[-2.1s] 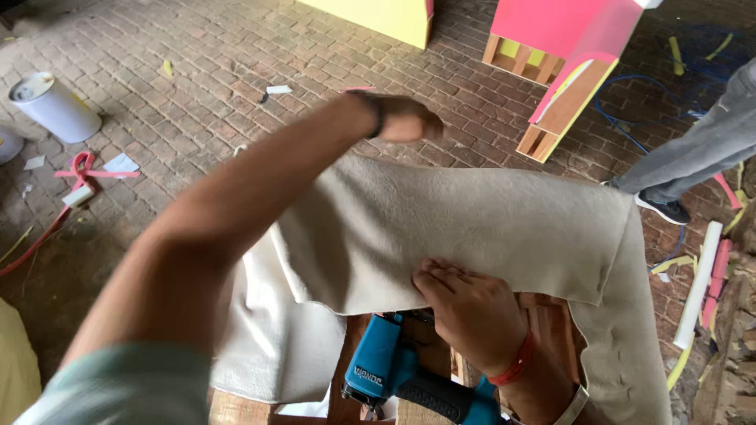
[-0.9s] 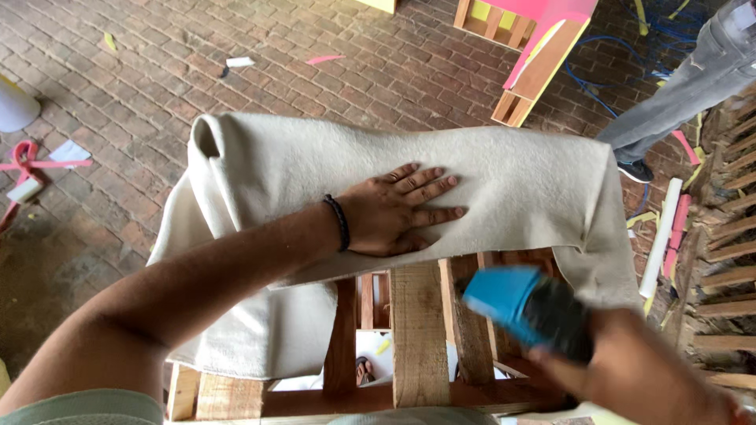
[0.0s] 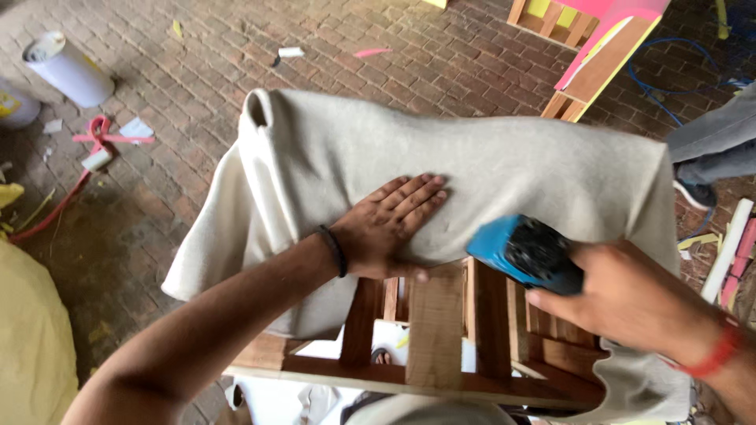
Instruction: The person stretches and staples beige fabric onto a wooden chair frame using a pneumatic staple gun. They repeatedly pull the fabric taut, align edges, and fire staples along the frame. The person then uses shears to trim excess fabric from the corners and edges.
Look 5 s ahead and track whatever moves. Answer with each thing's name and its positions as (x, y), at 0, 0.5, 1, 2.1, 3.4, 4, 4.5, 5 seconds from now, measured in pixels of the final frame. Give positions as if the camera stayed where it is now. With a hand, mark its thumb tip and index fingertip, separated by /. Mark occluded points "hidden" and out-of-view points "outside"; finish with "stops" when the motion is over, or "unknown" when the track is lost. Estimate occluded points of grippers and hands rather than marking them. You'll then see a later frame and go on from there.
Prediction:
blue pneumatic staple gun: (526, 254) (583, 310) (588, 295) (574, 314) (574, 314) (574, 314) (627, 246) (610, 205)
beige upholstery fabric: (425, 171) (429, 179) (436, 157) (411, 169) (426, 179) (402, 161) (407, 157) (418, 146)
left hand: (427, 278)/(439, 191) (431, 230)/(421, 169) (453, 226)/(447, 167) (521, 230)/(526, 217) (518, 251)/(534, 234) (472, 248)/(470, 248) (483, 233)/(471, 234) (519, 216)/(539, 202)
right hand: (531, 297)/(567, 292) (618, 344)/(575, 313) (609, 342)/(573, 308) (491, 104)/(455, 119) (496, 124)/(461, 78) (578, 283)/(565, 251) (646, 291)/(598, 231) (646, 213)/(621, 204)

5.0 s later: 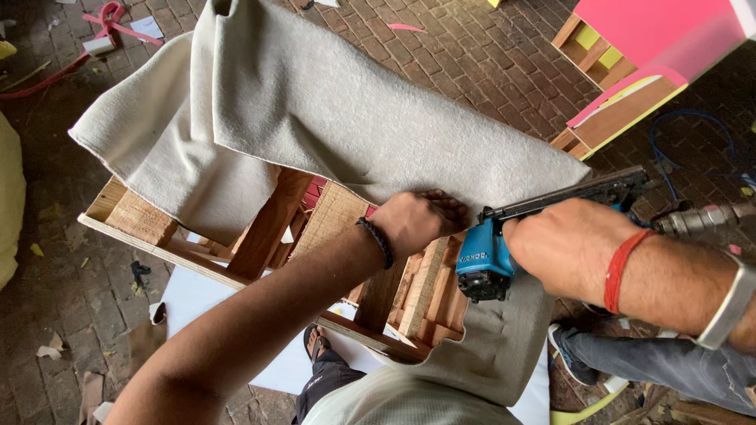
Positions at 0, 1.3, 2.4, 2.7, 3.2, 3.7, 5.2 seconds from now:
blue pneumatic staple gun: (520, 242) (499, 263) (434, 215) (428, 209) (539, 264) (534, 297) (476, 261)
beige upholstery fabric: (366, 124) (375, 136) (362, 124) (362, 117) (374, 140) (361, 142) (364, 139)
left hand: (441, 227)/(466, 219) (400, 236)/(412, 216) (393, 275)/(400, 243) (389, 271)/(397, 242) (393, 264)/(411, 218) (367, 253)/(397, 217) (382, 253)/(399, 216)
right hand: (545, 260)/(529, 244) (523, 280)/(489, 234) (454, 251)/(434, 202) (447, 226)/(438, 205) (533, 303)/(548, 270) (531, 333)/(544, 292) (497, 272)/(492, 253)

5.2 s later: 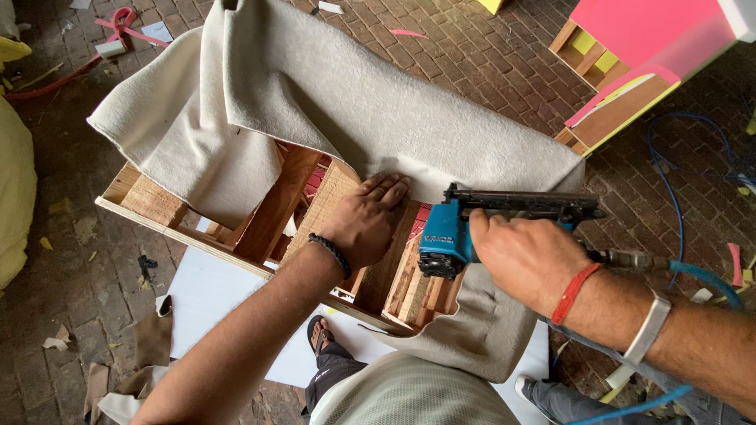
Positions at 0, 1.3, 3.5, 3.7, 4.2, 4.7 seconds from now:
blue pneumatic staple gun: (478, 230) (423, 129) (428, 129) (428, 134) (436, 139) (434, 139)
beige upholstery fabric: (372, 118) (347, 99) hidden (337, 78) (327, 77) (327, 77)
small purple scrap: hidden hidden (280, 164) (280, 164) (310, 155) (261, 161)
left hand: (389, 226)/(405, 193) (302, 206)/(301, 151) unknown
right hand: (499, 239)/(493, 221) (400, 157)/(416, 112) (405, 151)/(435, 117) (406, 152)/(436, 118) (416, 158)/(450, 130) (412, 157)/(446, 126)

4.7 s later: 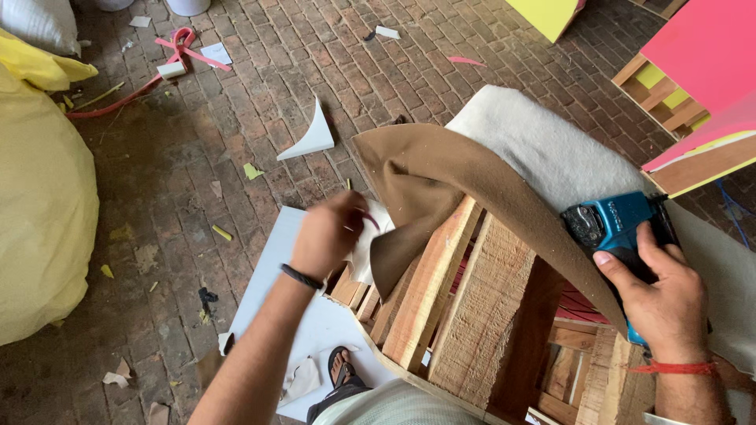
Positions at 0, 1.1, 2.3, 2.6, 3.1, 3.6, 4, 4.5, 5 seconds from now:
blue pneumatic staple gun: (626, 242) (618, 218) (606, 217) (583, 206) (617, 138) (442, 167) (457, 189) (655, 219) (597, 203)
beige upholstery fabric: (520, 171) (516, 185) (520, 191) (489, 187) (491, 194) (485, 237) (485, 242) (524, 202) (492, 195)
small purple scrap: (369, 220) (228, 229) stops
left hand: (352, 214)/(352, 208) (393, 207)/(374, 130) (389, 240)/(406, 224) (377, 313)/(385, 277) (387, 328)/(383, 303) (403, 363)/(394, 327) (396, 354)/(393, 321) (351, 281)/(349, 262) (314, 230)/(300, 189)
right hand: (598, 259)/(638, 227) (590, 244)/(628, 210) (570, 249)/(621, 199) (559, 242)/(598, 189) (598, 171)/(612, 153) (447, 194)/(472, 185) (461, 214)/(497, 203) (630, 239)/(671, 203) (554, 233)/(603, 178)

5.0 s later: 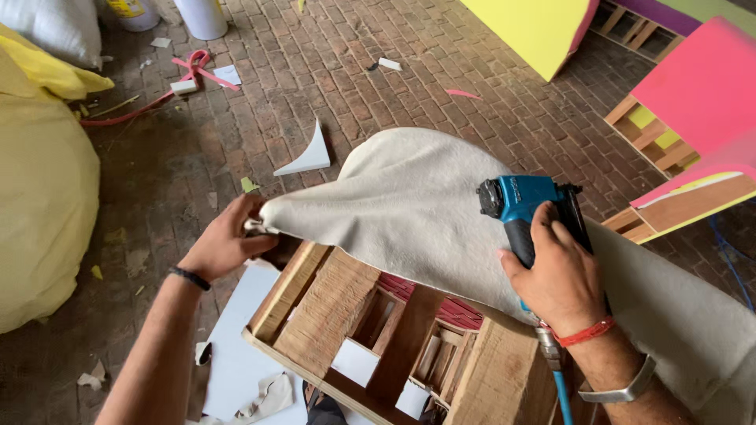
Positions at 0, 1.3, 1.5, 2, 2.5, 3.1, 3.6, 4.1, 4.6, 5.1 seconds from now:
blue pneumatic staple gun: (534, 224) (558, 274) (558, 274) (558, 274) (558, 274) (617, 283) (471, 274) (530, 279) (621, 279) (615, 277)
beige upholstery fabric: (443, 213) (469, 229) (458, 230) (431, 217) (412, 226) (437, 233) (427, 200) (439, 211) (486, 215) (482, 214)
left hand: (276, 237)/(268, 198) (412, 285)/(429, 283) (400, 291)/(414, 290) (371, 282)/(384, 279) (361, 290)/(369, 289) (379, 315)/(384, 301) (390, 303)/(389, 299) (370, 288)/(384, 274) (480, 283)/(510, 266) (493, 281)/(512, 276)
right hand: (503, 253)/(548, 203) (564, 118)/(547, 106) (449, 161)/(438, 121) (443, 114)/(427, 70) (472, 177)/(486, 166) (577, 309)/(600, 272) (494, 298)/(464, 260) (543, 310)/(535, 245) (581, 298)/(628, 257) (572, 298)/(616, 252)

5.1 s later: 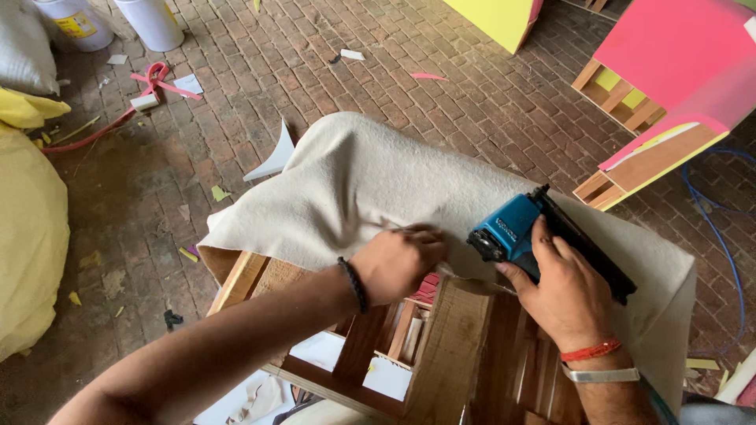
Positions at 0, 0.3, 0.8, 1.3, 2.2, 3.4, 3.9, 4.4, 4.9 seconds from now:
blue pneumatic staple gun: (532, 242) (540, 270) (510, 270) (510, 270) (434, 253) (514, 269) (494, 227) (538, 245) (523, 227)
beige upholstery fabric: (408, 195) (406, 205) (380, 206) (361, 192) (377, 180) (386, 196) (380, 194) (409, 199) (398, 187)
left hand: (423, 260)/(443, 253) (419, 293)/(436, 269) (384, 295)/(398, 274) (378, 280)/(399, 260) (381, 275)/(385, 277) (375, 287)/(409, 293) (327, 255)/(319, 194) (338, 202)/(324, 203) (325, 234)/(303, 213)
right hand: (497, 268)/(536, 217) (533, 284)/(553, 238) (390, 188)/(408, 136) (400, 221)/(409, 164) (473, 272)/(437, 238) (508, 314)/(519, 302) (475, 264)/(494, 216) (546, 265)/(541, 235) (534, 251)/(527, 220)

